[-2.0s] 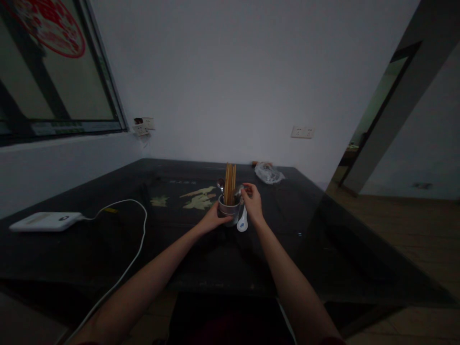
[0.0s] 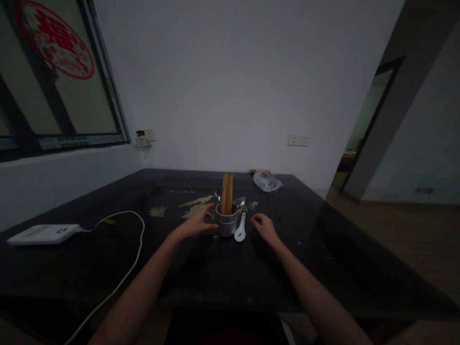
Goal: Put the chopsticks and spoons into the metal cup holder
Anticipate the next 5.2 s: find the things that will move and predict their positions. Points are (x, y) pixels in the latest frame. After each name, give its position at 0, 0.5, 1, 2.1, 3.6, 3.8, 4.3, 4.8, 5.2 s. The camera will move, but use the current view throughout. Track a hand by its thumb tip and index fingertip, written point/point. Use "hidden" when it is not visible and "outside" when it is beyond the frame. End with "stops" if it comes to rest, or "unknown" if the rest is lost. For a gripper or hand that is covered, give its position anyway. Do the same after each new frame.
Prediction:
white ceramic soup spoon: (241, 230) (241, 230) (241, 230) (248, 238) (245, 239) (244, 236) (241, 228) (234, 226) (218, 192)
left hand: (217, 226)/(217, 207) (236, 239)/(237, 238) (236, 245)/(239, 240) (245, 248)/(247, 248) (241, 239)/(241, 232) (240, 237)/(241, 225) (237, 230)/(233, 234) (230, 223)/(229, 231) (215, 190)/(215, 196)
right hand: (253, 220)/(250, 221) (252, 221)/(250, 222) (253, 222)/(250, 223) (253, 223)/(249, 220) (245, 239)/(245, 242) (243, 236)/(244, 238) (239, 227)/(243, 229) (236, 226)/(237, 228) (237, 220)/(243, 210)

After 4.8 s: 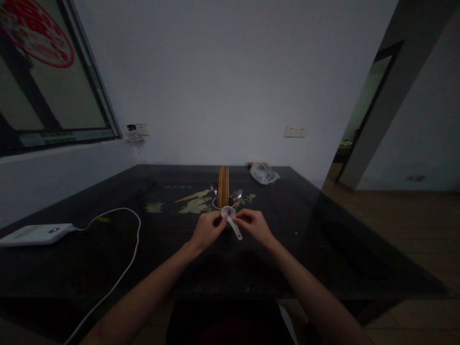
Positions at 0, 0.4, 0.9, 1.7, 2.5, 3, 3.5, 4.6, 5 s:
white ceramic soup spoon: (231, 219) (213, 186) (221, 197) (222, 202) (280, 195) stops
metal cup holder: (221, 208) (221, 208) (221, 208) (221, 208) (221, 208) (223, 214) (241, 212) (279, 210) (280, 210)
left hand: (227, 216)/(226, 224) (210, 184)/(211, 190) (219, 196)/(218, 202) (217, 201)/(215, 202) (209, 204)/(210, 205) (216, 224)/(223, 213) (233, 223)/(237, 213) (269, 223)/(270, 207) (269, 223)/(271, 209)
right hand: (233, 219)/(234, 221) (234, 213)/(240, 203) (222, 218)/(228, 198) (222, 218)/(229, 200) (222, 220)/(229, 199) (222, 223)/(229, 202) (238, 220)/(244, 202) (276, 214)/(282, 203) (276, 214)/(282, 202)

